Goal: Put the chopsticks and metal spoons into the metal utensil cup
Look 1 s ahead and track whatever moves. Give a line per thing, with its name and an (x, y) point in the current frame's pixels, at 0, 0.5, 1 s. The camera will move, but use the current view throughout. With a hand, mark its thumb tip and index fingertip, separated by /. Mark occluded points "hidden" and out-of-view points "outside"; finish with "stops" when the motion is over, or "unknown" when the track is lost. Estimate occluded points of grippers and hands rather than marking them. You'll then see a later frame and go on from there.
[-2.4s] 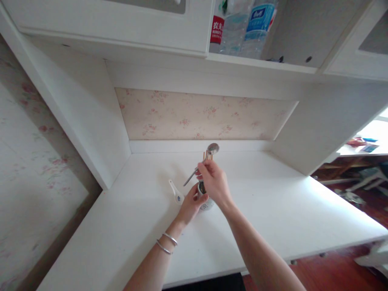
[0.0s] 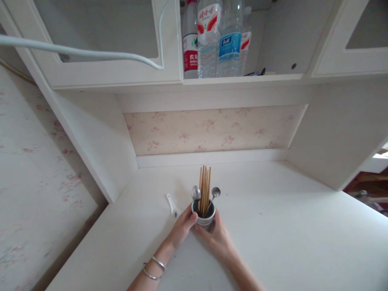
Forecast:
left hand: (198, 212)/(204, 199) (199, 212)/(203, 201) (182, 209)/(187, 204)

